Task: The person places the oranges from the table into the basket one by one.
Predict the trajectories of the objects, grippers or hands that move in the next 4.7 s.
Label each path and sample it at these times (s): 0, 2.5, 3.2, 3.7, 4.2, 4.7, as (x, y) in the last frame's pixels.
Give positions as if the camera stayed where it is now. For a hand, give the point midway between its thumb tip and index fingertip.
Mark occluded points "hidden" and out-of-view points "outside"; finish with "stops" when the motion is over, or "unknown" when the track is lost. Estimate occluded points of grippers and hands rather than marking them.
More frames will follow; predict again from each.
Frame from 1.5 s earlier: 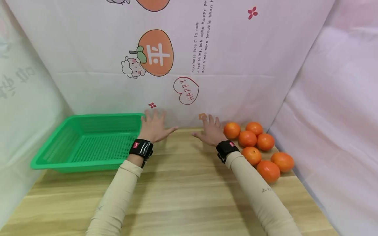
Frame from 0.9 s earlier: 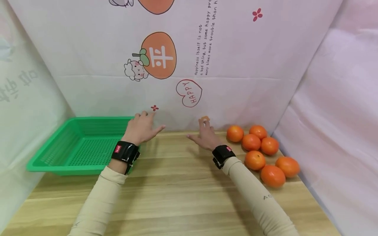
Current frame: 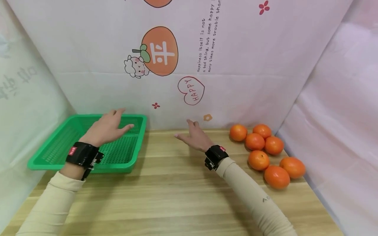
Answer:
green plastic basket: (92, 143) (105, 141) (115, 142) (129, 143) (135, 142) (151, 142)
left hand: (133, 117) (67, 138) (74, 142) (87, 145) (95, 144) (111, 144)
right hand: (185, 127) (144, 141) (155, 140) (169, 143) (178, 145) (192, 146)

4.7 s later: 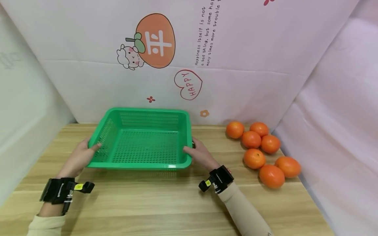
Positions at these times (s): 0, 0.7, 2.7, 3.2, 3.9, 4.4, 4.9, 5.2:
green plastic basket: (144, 139) (161, 139) (182, 144) stops
left hand: (103, 139) (121, 139) (144, 144) (144, 144) (146, 150) stops
right hand: (187, 144) (204, 145) unknown

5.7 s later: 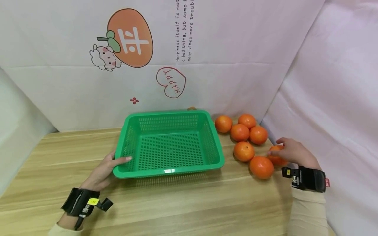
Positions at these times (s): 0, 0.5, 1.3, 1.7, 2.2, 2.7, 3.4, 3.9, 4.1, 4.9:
orange: (278, 156) (275, 156) (276, 157) (278, 157) (281, 152) (256, 131) (227, 117) (212, 114) (203, 113) (171, 120)
right hand: (277, 148) (269, 151) (268, 156) (270, 156) (275, 149) (250, 133) (230, 124) (214, 119) (205, 118) (172, 124)

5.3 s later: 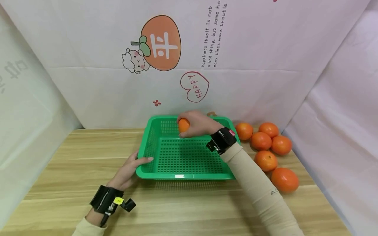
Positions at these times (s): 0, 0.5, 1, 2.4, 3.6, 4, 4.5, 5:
orange: (185, 126) (172, 132) (167, 137) (164, 141) stops
right hand: (182, 131) (171, 137) (164, 143) (160, 146) (160, 137) (162, 137) (167, 138) (185, 133)

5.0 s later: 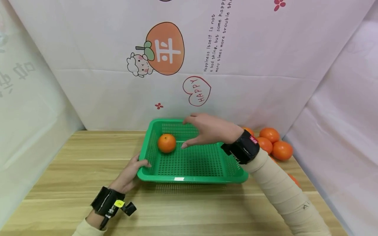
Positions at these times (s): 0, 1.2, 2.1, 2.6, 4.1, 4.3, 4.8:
orange: (292, 183) (292, 183) (292, 183) (292, 183) (288, 184) (289, 183) (288, 174)
right hand: (187, 136) (249, 142) (264, 155) (280, 171) (284, 183) (285, 183) (281, 172)

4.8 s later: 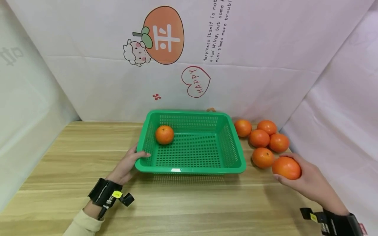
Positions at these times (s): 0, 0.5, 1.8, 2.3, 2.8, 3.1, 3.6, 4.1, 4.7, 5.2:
orange: (286, 169) (273, 156) (217, 138) (192, 140) (174, 147) (166, 154) (161, 156) (160, 156) (163, 156) (163, 156)
right hand: (278, 167) (270, 144) (213, 140) (189, 144) (173, 151) (165, 156) (159, 157) (157, 156) (178, 137) (208, 133)

